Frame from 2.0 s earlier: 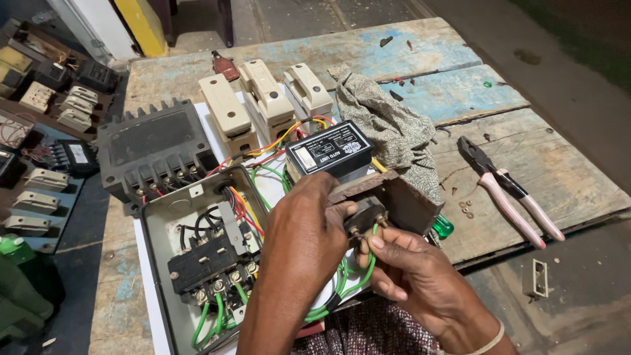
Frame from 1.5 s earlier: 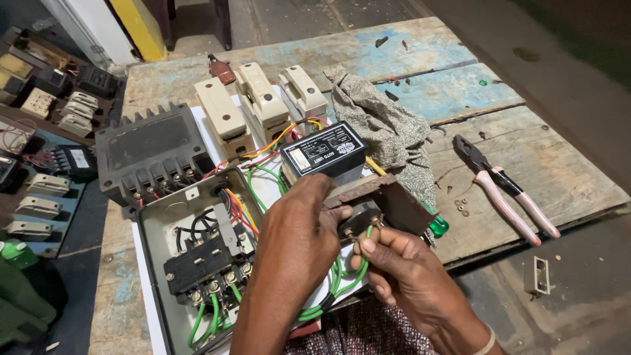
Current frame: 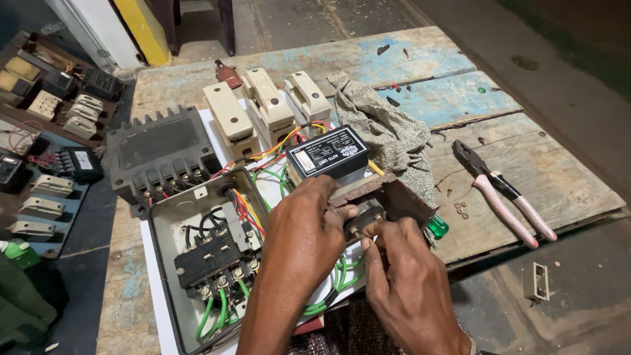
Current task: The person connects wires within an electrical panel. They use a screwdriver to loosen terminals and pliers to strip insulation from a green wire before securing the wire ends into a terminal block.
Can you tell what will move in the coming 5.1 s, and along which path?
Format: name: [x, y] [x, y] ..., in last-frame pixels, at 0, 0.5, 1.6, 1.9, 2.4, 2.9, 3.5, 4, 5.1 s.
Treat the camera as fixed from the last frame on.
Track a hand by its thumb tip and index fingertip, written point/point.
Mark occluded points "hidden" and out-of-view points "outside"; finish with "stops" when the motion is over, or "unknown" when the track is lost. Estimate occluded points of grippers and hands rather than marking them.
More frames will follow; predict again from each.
green wire: [355, 279] [355, 279] [355, 279] [355, 279] [355, 279] [355, 279] [355, 279] [355, 279] [371, 264]
green wire: [341, 270] [341, 271] [339, 268] [340, 271] [341, 269] [343, 272] [343, 272] [342, 270] [354, 268]
left hand: [332, 208]/[334, 189] [327, 203]/[331, 193] [326, 202]/[329, 194] [325, 204]/[328, 194] [329, 202]/[329, 196] [354, 211]/[341, 179] [365, 214]/[343, 192] [361, 208]/[341, 190] [368, 220]/[340, 184]
right hand: [373, 247]/[371, 230] [368, 245]/[367, 236] [364, 243]/[366, 233] [359, 249]/[363, 240] [359, 244]/[360, 236] [355, 258]/[360, 232] [359, 251]/[357, 231] [367, 270]/[352, 255] [385, 225]/[384, 219]

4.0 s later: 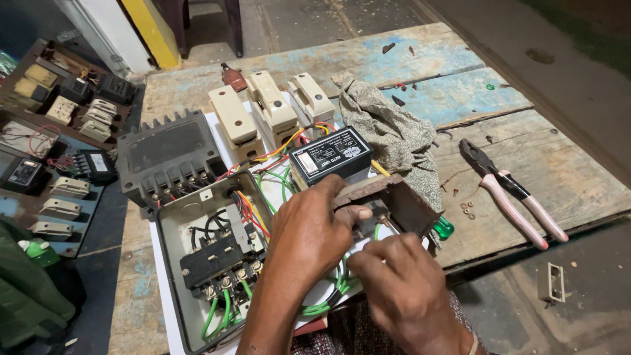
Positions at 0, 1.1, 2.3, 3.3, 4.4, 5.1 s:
round black meter on brown metal bracket: [386, 201] [380, 200] [382, 199] [372, 195] stops
green wire: [348, 284] [372, 265] [367, 273] [358, 270] [373, 266] [374, 265]
green wire: [343, 271] [357, 266] stops
left hand: [363, 209]/[344, 191] [371, 221]/[342, 185] [368, 221]/[342, 198] [363, 221]/[332, 206] [363, 225]/[331, 210] [365, 223]/[334, 202]
right hand: [370, 271]/[354, 256] [388, 226]/[388, 220] [367, 240]/[363, 247] [370, 240]/[373, 241] [378, 218]/[377, 210] [383, 221]/[382, 228]

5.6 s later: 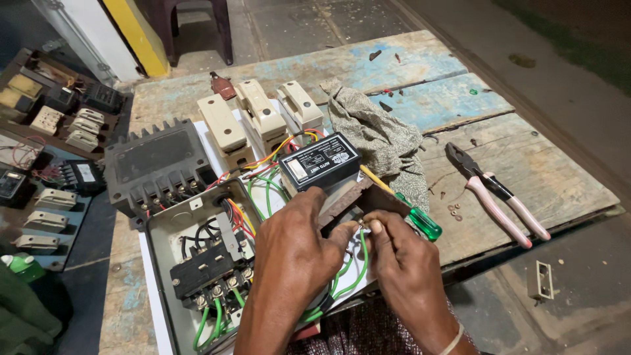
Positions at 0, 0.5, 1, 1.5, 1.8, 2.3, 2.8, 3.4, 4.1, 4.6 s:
right hand: [373, 224]/[365, 219] [372, 225]/[367, 227] [366, 229]/[361, 225] [359, 232]/[365, 224] [358, 233]/[364, 243] [358, 239]/[357, 255] [366, 237]/[360, 246] [364, 232]/[367, 252] [369, 233]/[379, 209] [376, 224]/[378, 221]

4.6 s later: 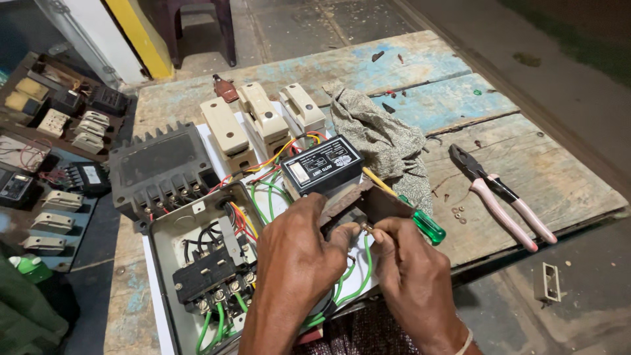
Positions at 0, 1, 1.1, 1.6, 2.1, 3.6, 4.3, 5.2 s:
round black meter on brown metal bracket: [363, 199] [362, 198] [363, 199] [360, 202] [359, 202] [350, 173] [460, 138] [442, 112]
green wire: [368, 273] [368, 271] [363, 282] [363, 284] [371, 270] [374, 248] stops
left hand: [352, 225]/[323, 205] [353, 223]/[325, 213] [351, 226]/[324, 217] [350, 226]/[324, 213] [347, 224]/[320, 216] [341, 173]/[337, 170] [456, 116]/[413, 106] [334, 246]/[330, 227]
right hand: [378, 231]/[380, 227] [378, 231]/[382, 228] [359, 246]/[374, 249] [371, 250]/[374, 250] [375, 242]/[365, 261] [368, 263]/[380, 250] [504, 137]/[495, 160] [482, 123]/[493, 115]

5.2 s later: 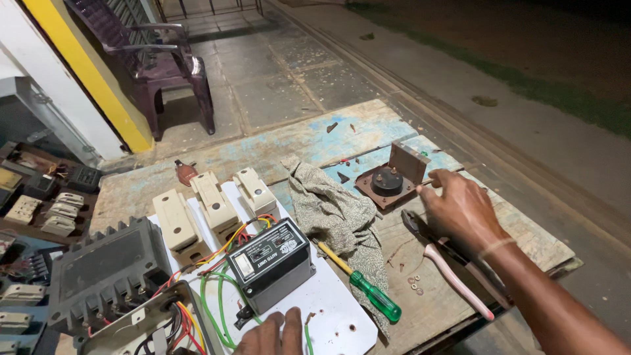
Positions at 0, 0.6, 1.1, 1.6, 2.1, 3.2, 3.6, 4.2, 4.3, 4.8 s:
pink-handled pliers: [446, 256] [437, 250] [454, 218] [428, 263] [434, 348] outside [456, 303] [412, 280] stops
green wire: [309, 340] [309, 340] [306, 354] outside outside outside outside outside outside outside
left hand: [295, 332]/[289, 310] [318, 341]/[316, 331] outside/[324, 329] outside/[338, 339] outside/[334, 346] outside [344, 351]/outside outside outside outside
right hand: [421, 189]/[431, 177] [418, 255]/[439, 240] [455, 188]/[439, 194] [436, 314]/[412, 273] outside/[430, 332] outside/[449, 352] [474, 328]/[473, 315] [437, 293]/[436, 267] [407, 347]/[403, 350] outside

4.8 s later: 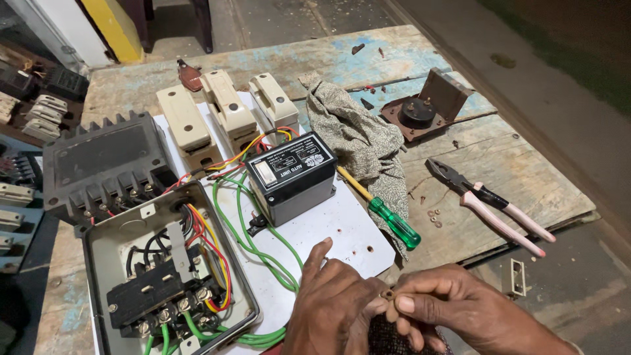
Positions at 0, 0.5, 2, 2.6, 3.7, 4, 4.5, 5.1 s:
pink-handled pliers: [480, 199] [480, 199] [480, 199] [499, 206] [462, 352] [466, 354] [467, 342] [471, 350]
green wire: [385, 294] [389, 298] [374, 301] [368, 292] [384, 314] [390, 313] [397, 301] [395, 308]
left hand: [371, 300]/[383, 289] [372, 300]/[382, 299] [385, 298]/[381, 302] [381, 292]/[380, 295] [380, 311]/[380, 318] [384, 310]/[382, 315] [388, 300]/[381, 318] [394, 310]/[389, 313]
right hand: [404, 300]/[382, 312] [402, 311]/[399, 316] [461, 220]/[466, 200] [497, 232]/[480, 227] outside/[415, 341] outside/[452, 334] outside/[461, 327] outside/[462, 334]

